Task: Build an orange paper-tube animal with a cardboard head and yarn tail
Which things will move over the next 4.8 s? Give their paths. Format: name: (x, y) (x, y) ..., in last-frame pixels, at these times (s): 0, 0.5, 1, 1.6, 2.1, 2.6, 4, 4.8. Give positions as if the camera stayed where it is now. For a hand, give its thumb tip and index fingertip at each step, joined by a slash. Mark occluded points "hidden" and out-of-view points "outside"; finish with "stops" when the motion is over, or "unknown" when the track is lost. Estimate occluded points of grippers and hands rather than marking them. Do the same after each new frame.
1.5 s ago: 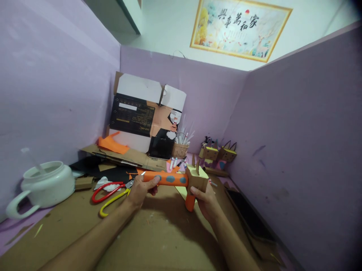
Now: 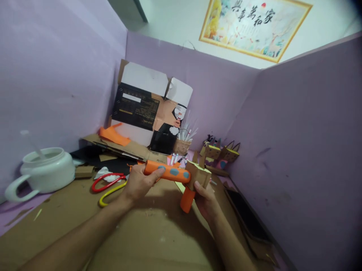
orange paper tube with blue spots: (168, 172) (167, 171) (166, 171) (167, 173) (170, 177) (172, 179) (169, 176) (168, 175)
cardboard animal head with orange neck: (197, 181) (194, 180) (195, 180) (196, 180) (204, 178) hidden (203, 179) (199, 180)
left hand: (165, 170)/(160, 180) (165, 170)/(163, 174) (164, 169)/(161, 177) (164, 171)/(164, 171) (163, 181)/(165, 177) (164, 183)/(169, 180) (162, 180)/(163, 179) (164, 175)/(164, 179)
right hand: (195, 181)/(193, 170) (198, 180)/(193, 171) (199, 179)/(194, 171) (197, 182)/(195, 170) (202, 192)/(198, 173) unknown

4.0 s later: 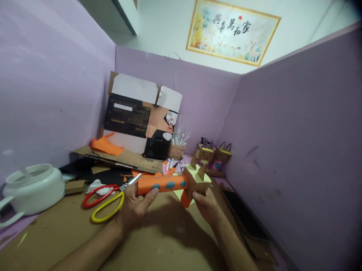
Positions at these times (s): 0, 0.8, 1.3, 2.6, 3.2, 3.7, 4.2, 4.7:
orange paper tube with blue spots: (162, 184) (161, 183) (156, 178) (172, 203) (155, 182) (158, 188) (157, 189) (153, 187)
cardboard animal head with orange neck: (195, 183) (192, 185) (184, 184) (167, 177) stops
colorful patterned hot glue gun: hidden hidden (201, 182) (201, 182) (198, 180) (198, 180) (197, 181) (186, 198)
left hand: (155, 188)/(156, 187) (156, 183)/(157, 187) (152, 177)/(148, 190) (170, 218)/(177, 195) (161, 191)/(159, 186) (158, 197)/(162, 189) (156, 196)/(161, 190) (157, 189)/(160, 184)
right hand: (193, 193)/(193, 194) (190, 186)/(187, 174) (183, 182)/(179, 174) (170, 219)/(173, 187) (199, 182)/(203, 189) unknown

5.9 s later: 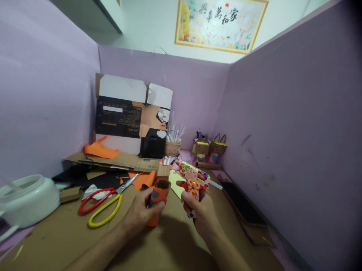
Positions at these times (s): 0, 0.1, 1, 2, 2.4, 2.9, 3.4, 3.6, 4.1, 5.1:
orange paper tube with blue spots: (158, 200) (157, 199) (147, 186) (147, 187) stops
colorful patterned hot glue gun: (193, 181) (194, 181) (175, 198) (175, 198) (176, 196) (179, 195) (181, 193) (181, 193) (184, 189) (182, 192)
right hand: (183, 191)/(181, 184) (183, 191)/(181, 184) (172, 208)/(168, 207) (171, 210)/(169, 207) (172, 207)/(168, 207) (173, 205)/(173, 209) (174, 204)/(176, 207) (174, 205)/(178, 207) (178, 201)/(177, 201) (177, 202)/(176, 202)

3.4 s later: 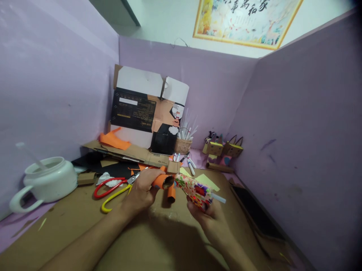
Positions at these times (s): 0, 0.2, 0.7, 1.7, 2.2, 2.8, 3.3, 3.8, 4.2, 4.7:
orange paper tube with blue spots: (161, 181) (161, 181) (160, 179) (162, 181) (162, 180) (156, 175) stops
right hand: (187, 202)/(188, 205) (187, 203)/(190, 206) (191, 199)/(189, 199) (190, 201)/(188, 200) (187, 202)/(189, 204) (186, 206)/(190, 211) (187, 203)/(190, 207) (186, 205)/(194, 211) (187, 207)/(194, 213) (186, 210)/(189, 215)

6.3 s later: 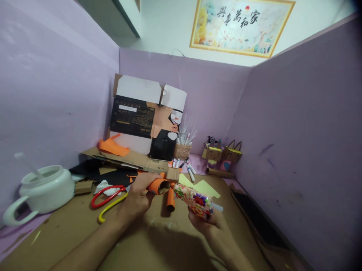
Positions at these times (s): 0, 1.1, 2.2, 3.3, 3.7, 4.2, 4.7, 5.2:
orange paper tube with blue spots: (157, 186) (159, 187) (157, 185) (156, 182) (146, 174) (141, 171) (140, 175) (139, 177)
colorful patterned hot glue gun: (194, 201) (187, 208) (194, 202) (206, 191) (209, 179) (196, 177) stops
left hand: (159, 187)/(162, 179) (157, 188)/(163, 180) (159, 188)/(162, 179) (161, 187)/(162, 177) (156, 178)/(154, 171) (149, 174)/(148, 169) (149, 175)/(148, 169) (150, 178)/(150, 170)
right hand: (189, 214)/(198, 221) (184, 224)/(192, 230) (188, 217)/(187, 218) (197, 201)/(196, 198) (204, 175)/(202, 177) (194, 165)/(195, 166) (169, 175)/(172, 178) (168, 176)/(169, 177)

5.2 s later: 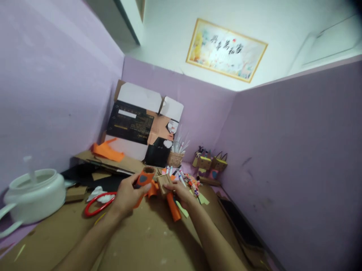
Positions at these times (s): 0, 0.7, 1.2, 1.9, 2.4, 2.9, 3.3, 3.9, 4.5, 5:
orange paper tube with blue spots: (143, 183) (154, 209) (156, 214) (165, 201) (161, 204) (162, 204) (162, 198) (163, 198) (162, 200) (162, 202)
cardboard animal head with orange neck: (166, 189) (197, 187) (196, 187) (200, 190) (187, 193) (186, 195) (191, 192) (195, 191) (187, 192) (185, 194)
left hand: (154, 184)/(152, 177) (166, 198)/(168, 192) (166, 195)/(167, 194) (168, 210)/(166, 195) (158, 211)/(160, 197) (157, 211)/(163, 199) (157, 205)/(161, 192) (161, 205)/(164, 191) (160, 207)/(163, 199) (159, 209)/(162, 199)
right hand: (167, 183)/(167, 184) (204, 184)/(198, 179) (204, 183)/(198, 179) (206, 196)/(201, 182) (192, 202)/(191, 192) (190, 205)/(189, 189) (196, 201)/(191, 186) (200, 201)/(197, 179) (190, 204)/(190, 186) (188, 206)/(186, 185)

